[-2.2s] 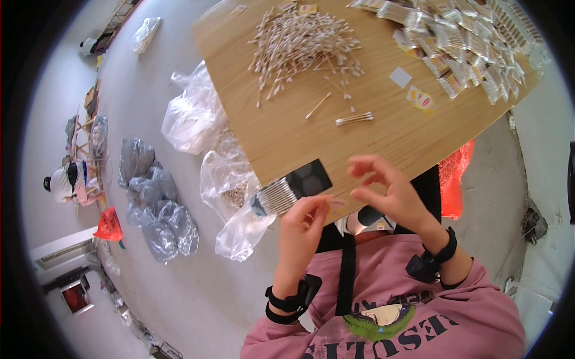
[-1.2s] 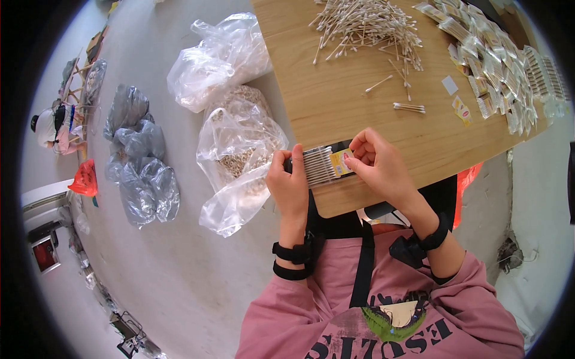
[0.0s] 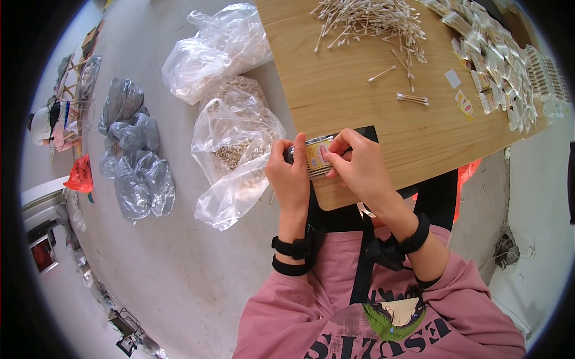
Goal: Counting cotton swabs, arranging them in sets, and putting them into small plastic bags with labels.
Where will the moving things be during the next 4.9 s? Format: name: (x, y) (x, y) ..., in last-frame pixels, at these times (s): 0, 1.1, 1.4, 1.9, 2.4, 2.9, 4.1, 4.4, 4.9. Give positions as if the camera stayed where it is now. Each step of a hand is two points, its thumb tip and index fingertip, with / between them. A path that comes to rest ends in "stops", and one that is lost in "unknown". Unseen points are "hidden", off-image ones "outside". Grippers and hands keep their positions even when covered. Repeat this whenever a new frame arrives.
right hand: (326, 153)/(333, 152) (341, 156)/(338, 143) (350, 155)/(346, 138) (486, 62)/(485, 47) outside outside (434, 312)/(430, 305) (453, 320)/(448, 313) unknown

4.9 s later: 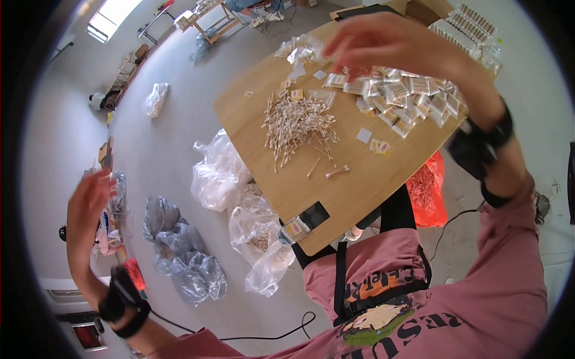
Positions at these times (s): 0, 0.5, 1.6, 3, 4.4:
small set of cotton swabs: (338, 171) (338, 171) (338, 171) (338, 171) (331, 189)
bunch of small clear plastic bags: (304, 50) (304, 50) (317, 74) (349, 118) (349, 118)
left hand: (105, 188)/(105, 171) (275, 25)/(269, 24) (324, 68)/(313, 70) (306, 269)/(301, 259) (358, 203)/(335, 182)
right hand: (339, 61)/(332, 57) (368, 145)/(364, 137) (369, 160)/(363, 148) (359, 189)/(353, 177) (334, 156)/(333, 148)

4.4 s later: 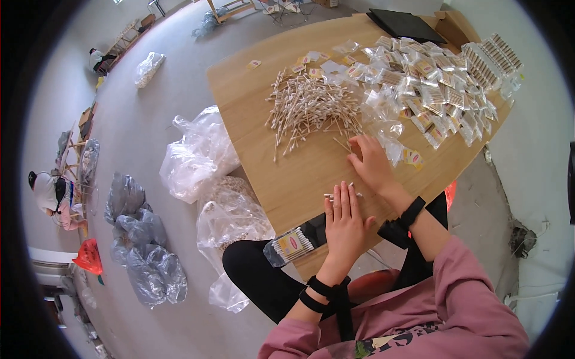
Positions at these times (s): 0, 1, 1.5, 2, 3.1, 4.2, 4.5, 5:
small set of cotton swabs: (343, 196) (360, 203) (346, 197) (349, 196) (348, 178) (353, 208) (357, 217) (358, 211)
left hand: (372, 218)/(349, 187) (357, 214)/(351, 195) (349, 209)/(334, 186) (340, 208)/(338, 202) (362, 194)/(333, 164) (362, 239)/(337, 201) (369, 249)/(341, 211) (373, 238)/(345, 202)
right hand: (351, 154)/(352, 144) (376, 180)/(372, 174) (358, 191)/(350, 184) (367, 192)/(361, 184) (381, 196)/(377, 184) (376, 196)/(373, 185) (374, 206)/(372, 197) (368, 203)/(367, 197)

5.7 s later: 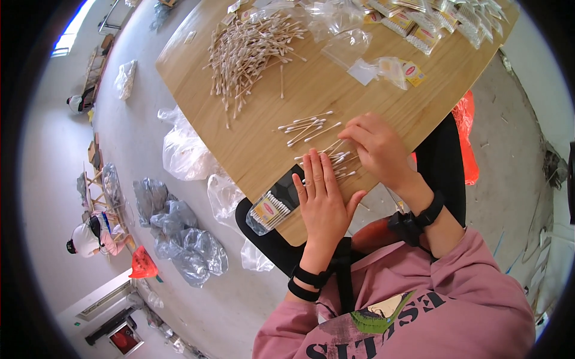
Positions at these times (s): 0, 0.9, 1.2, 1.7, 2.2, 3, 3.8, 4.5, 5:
small set of cotton swabs: (336, 163) (336, 158) (337, 152) (334, 156) (331, 159) (325, 162) (323, 164) (331, 169) (338, 167)
left hand: (364, 191)/(321, 154) (371, 184)/(317, 148) (371, 174)/(316, 144) unknown
right hand: (357, 141)/(347, 137) (366, 138)/(352, 127) (373, 130)/(361, 110) (384, 142)/(377, 139) (365, 171)/(363, 166) (360, 124)/(349, 111) (346, 126)/(329, 117) (358, 137)/(338, 126) (381, 120)/(361, 111)

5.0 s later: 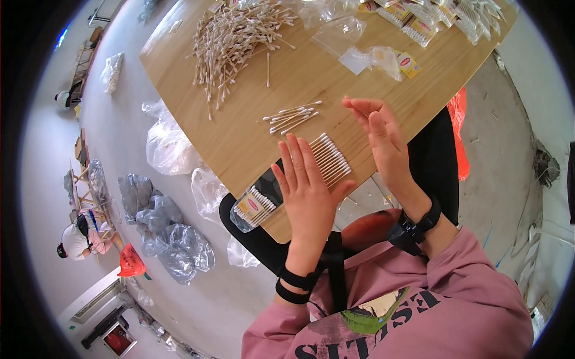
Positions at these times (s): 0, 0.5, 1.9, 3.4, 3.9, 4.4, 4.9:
small set of cotton swabs: (327, 161) (328, 155) hidden hidden hidden (334, 150) (351, 135)
left hand: (351, 181)/(299, 140) (365, 178)/(311, 143) unknown
right hand: (374, 112)/(352, 101) (360, 127)/(352, 125) (358, 145)/(352, 151) (351, 140)/(345, 142) (348, 140)/(341, 140) (340, 137)/(337, 134) (347, 98)/(346, 96)

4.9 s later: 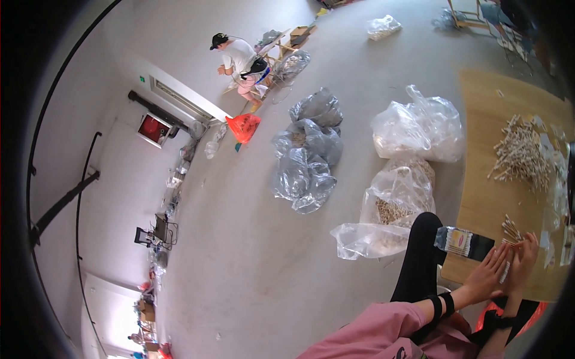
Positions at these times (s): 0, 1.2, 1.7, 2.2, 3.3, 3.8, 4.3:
small set of cotton swabs: (505, 267) hidden hidden hidden hidden (489, 263) (482, 261)
left hand: (501, 294)/(507, 251) (508, 271)/(510, 242) (512, 273)/(512, 243) (507, 265)/(507, 238) (509, 266)/(510, 240) (448, 202)/(449, 188) (443, 213)/(440, 221)

